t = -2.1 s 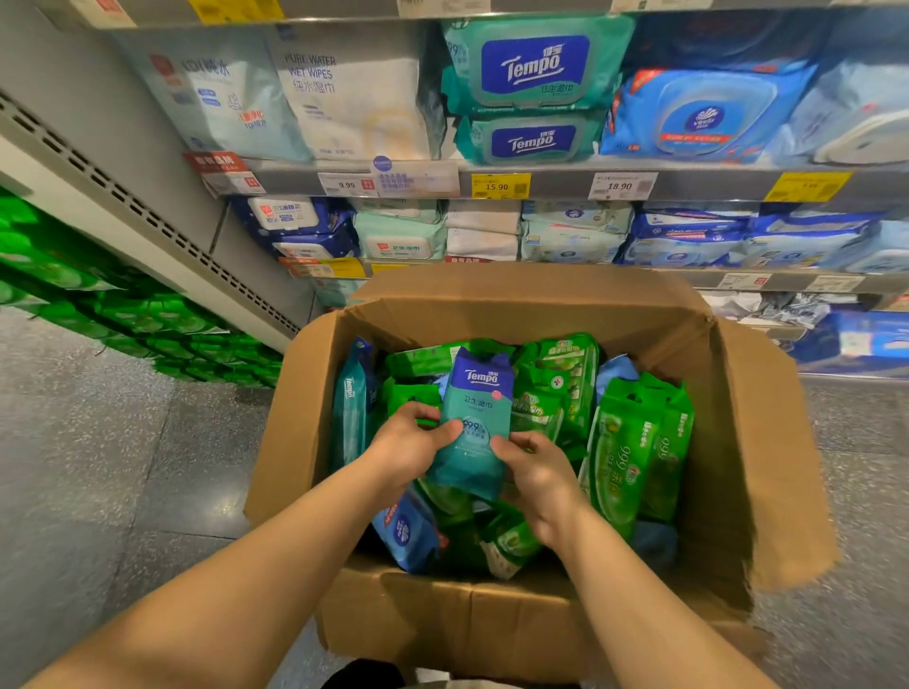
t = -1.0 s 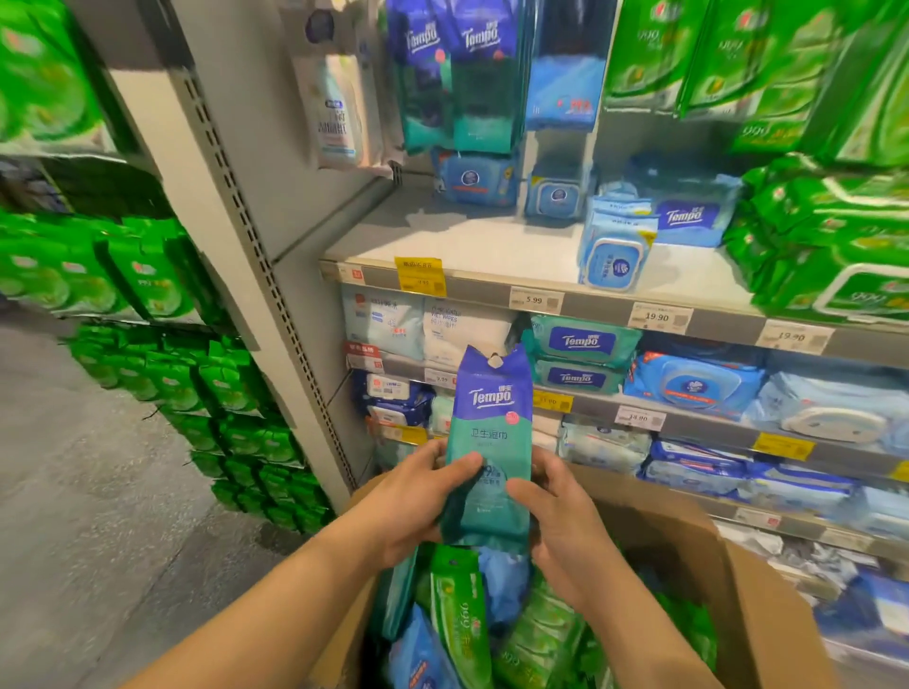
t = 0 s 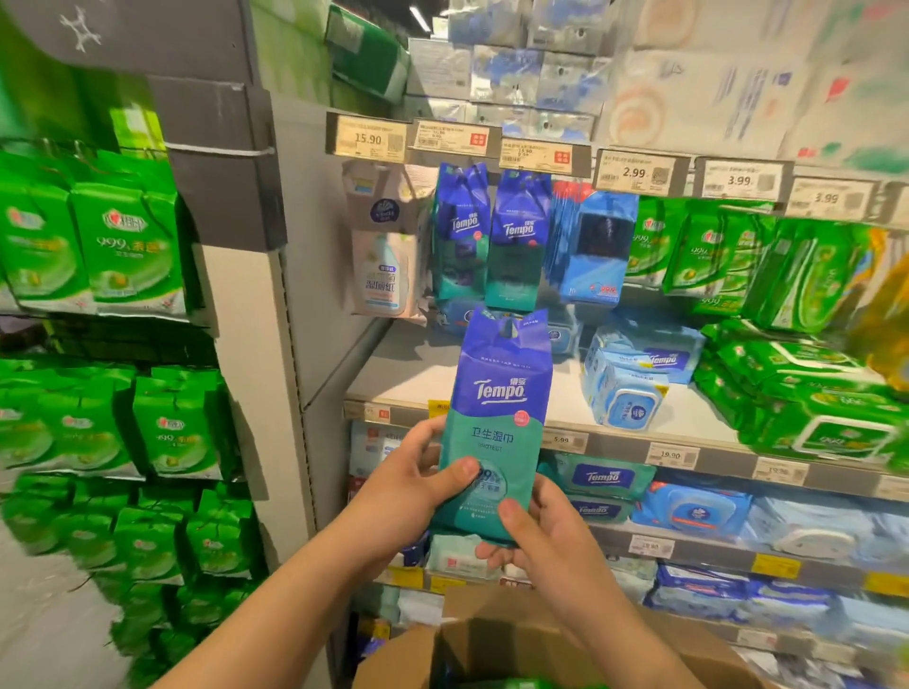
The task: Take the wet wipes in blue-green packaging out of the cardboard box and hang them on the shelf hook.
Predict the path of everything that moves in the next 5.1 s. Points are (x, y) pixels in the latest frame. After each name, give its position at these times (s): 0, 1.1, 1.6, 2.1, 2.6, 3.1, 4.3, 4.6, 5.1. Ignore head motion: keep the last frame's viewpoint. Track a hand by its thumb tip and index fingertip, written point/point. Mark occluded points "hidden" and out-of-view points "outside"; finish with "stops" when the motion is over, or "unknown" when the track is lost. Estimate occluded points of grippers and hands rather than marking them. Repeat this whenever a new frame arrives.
blue-green Tempo wet wipes pack: (496, 423) (490, 331) (519, 269) (517, 257) (520, 255) (518, 252) (517, 244) stops
left hand: (476, 462)/(471, 424) (460, 361)/(462, 344) (489, 300)/(491, 283) (492, 276)/(496, 269) (498, 293)/(496, 304) (499, 290)/(496, 305) (510, 378)/(499, 366) (530, 401)/(514, 388) (602, 502)/(552, 466)
right hand: (500, 502)/(497, 477) (492, 389)/(483, 376) (521, 328)/(510, 317) (523, 302)/(508, 300) (530, 292)/(517, 297) (525, 286)/(515, 291) (528, 389)/(532, 371) (544, 414)/(552, 389) (596, 494)/(596, 449)

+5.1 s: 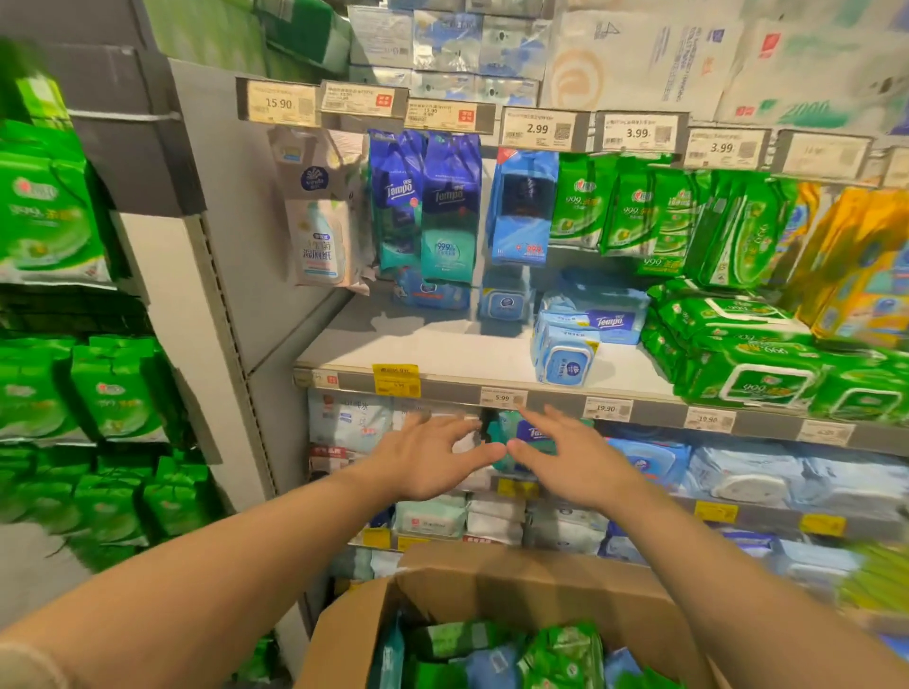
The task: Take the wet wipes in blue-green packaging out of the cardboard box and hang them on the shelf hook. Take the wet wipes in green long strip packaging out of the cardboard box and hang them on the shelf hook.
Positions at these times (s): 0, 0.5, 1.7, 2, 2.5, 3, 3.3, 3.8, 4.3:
green mini wet wipes multipack: (554, 668) (554, 668) (554, 668) (554, 668) outside outside outside outside (613, 646)
left hand: (505, 444)/(479, 420) (515, 560)/(488, 524) outside outside outside outside outside outside (582, 654)/(564, 639)
right hand: (507, 440)/(518, 402) (539, 540)/(548, 498) outside outside outside outside outside outside (590, 653)/(589, 645)

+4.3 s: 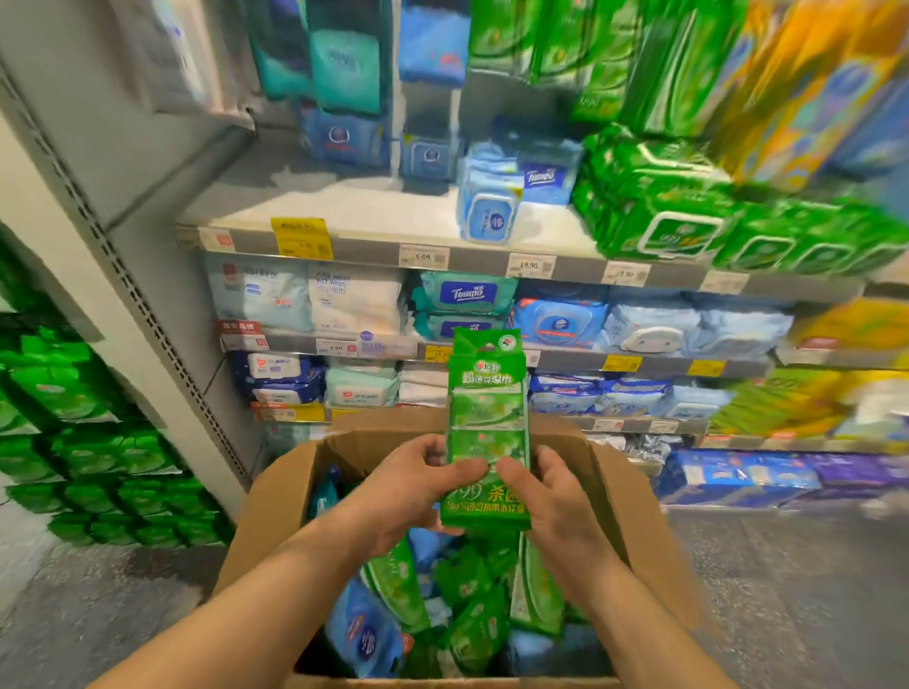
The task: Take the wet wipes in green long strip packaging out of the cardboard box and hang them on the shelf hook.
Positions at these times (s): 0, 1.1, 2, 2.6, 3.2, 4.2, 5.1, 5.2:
green mini wet wipes multipack: (487, 429) (859, 286) (799, 156) (736, 75) (713, 72) (726, 66) (721, 79) (730, 74)
left hand: (485, 465)/(473, 459) (830, 344)/(783, 317) (781, 180)/(767, 194) (714, 108)/(714, 100) (699, 92)/(703, 104) (700, 92)/(692, 83) (688, 120)/(683, 106) (693, 121)/(688, 96)
right hand: (491, 464)/(494, 460) (906, 308)/(855, 335) (817, 174)/(773, 201) (752, 97)/(722, 100) (724, 92)/(690, 114) (741, 91)/(711, 87) (725, 121)/(715, 93) (734, 123)/(725, 91)

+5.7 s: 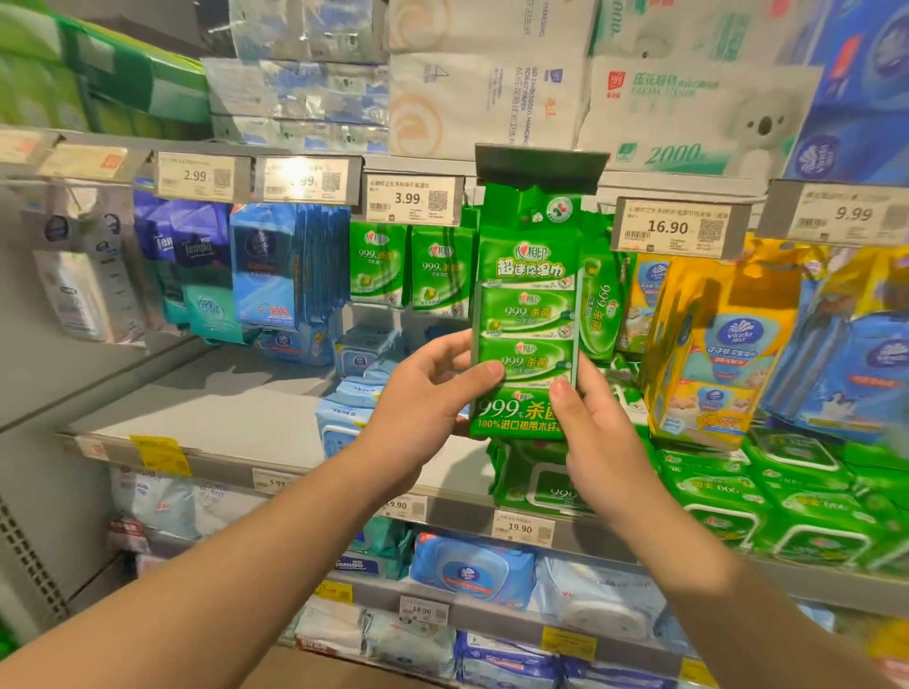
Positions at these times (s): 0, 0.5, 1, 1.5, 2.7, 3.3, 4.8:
green mini wet wipes multipack: (525, 315) (523, 323) (523, 305) (522, 295) (514, 292) stops
left hand: (494, 368)/(493, 341) (495, 346)/(497, 339) (506, 313)/(506, 334) (507, 325)/(516, 337) (467, 386)/(455, 389) (364, 496)/(350, 488) outside
right hand: (550, 378)/(548, 339) (551, 359)/(531, 338) (557, 320)/(537, 329) (541, 316)/(547, 320) (516, 384)/(507, 376) (419, 468)/(405, 454) outside

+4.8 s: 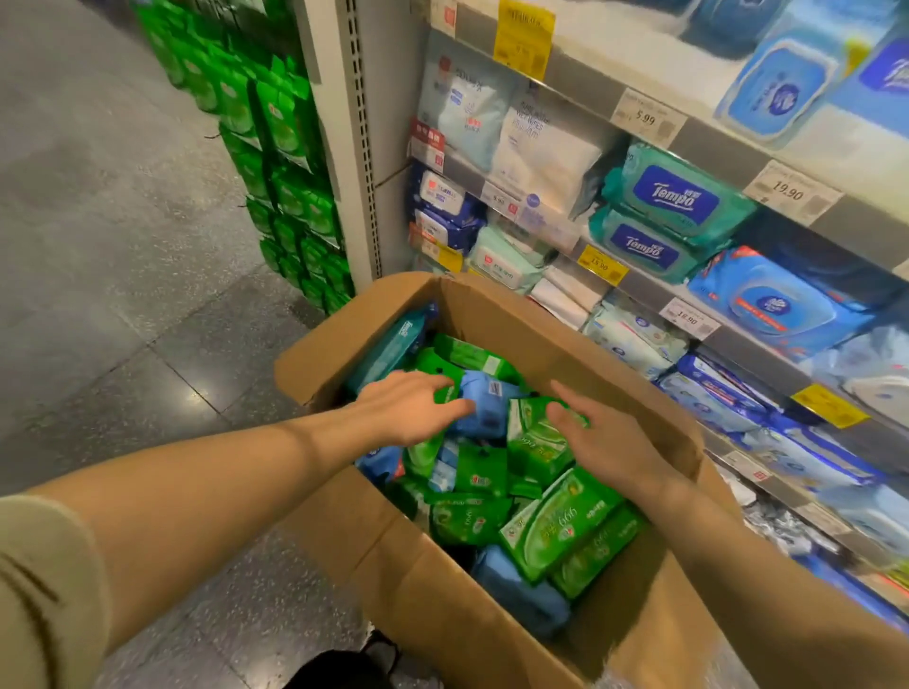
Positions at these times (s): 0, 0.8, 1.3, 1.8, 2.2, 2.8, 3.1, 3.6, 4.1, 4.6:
long green wet wipes pack: (560, 520) (560, 520) (573, 515) (576, 520) (614, 484) (818, 404) outside outside outside outside
left hand: (477, 400)/(450, 381) (542, 477)/(523, 479) (546, 509)/(536, 511) (556, 526)/(555, 524) (612, 504)/(593, 488) (761, 441)/(765, 427) outside outside outside outside
right hand: (551, 404)/(552, 380) (601, 493)/(604, 476) (565, 525)/(571, 531) (570, 517)/(573, 515) (623, 489)/(613, 484) (813, 442)/(790, 428) outside outside outside outside

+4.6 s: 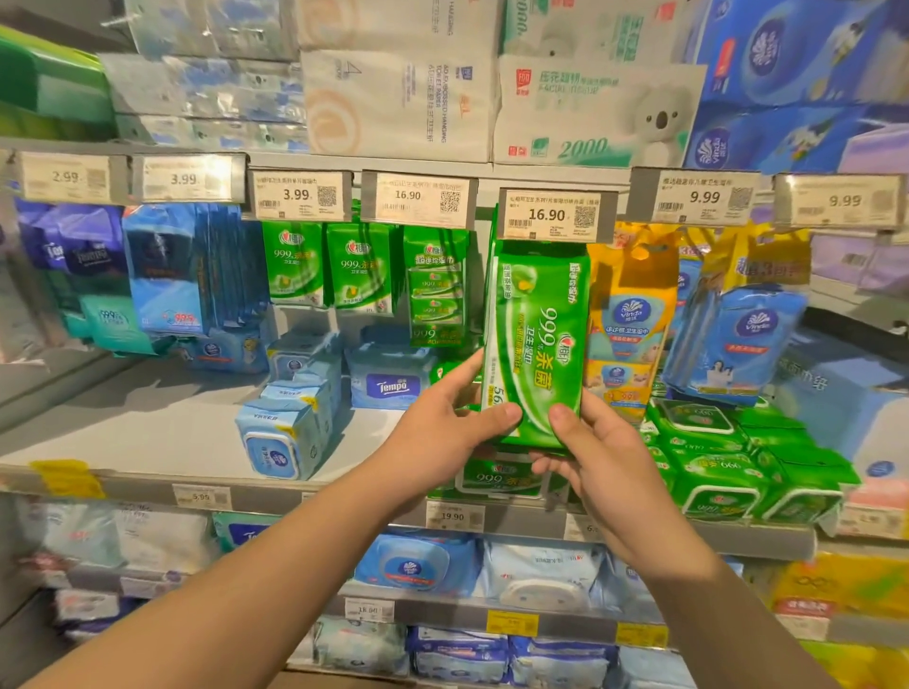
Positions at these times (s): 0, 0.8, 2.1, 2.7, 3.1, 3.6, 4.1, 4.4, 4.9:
long green wet wipes pack: (537, 341) (530, 313) (525, 294) (525, 294) (525, 294) (525, 294) (525, 294) hidden hidden
left hand: (514, 408)/(500, 351) (513, 340)/(520, 353) (499, 354)/(503, 375) (427, 391)/(436, 414) (329, 452)/(342, 460) (172, 629)/(208, 575) outside outside outside
right hand: (550, 410)/(538, 384) (546, 339)/(535, 346) (531, 359)/(531, 378) (489, 401)/(478, 397) (410, 458)/(417, 426) (272, 585)/(285, 521) outside/(248, 668) outside outside

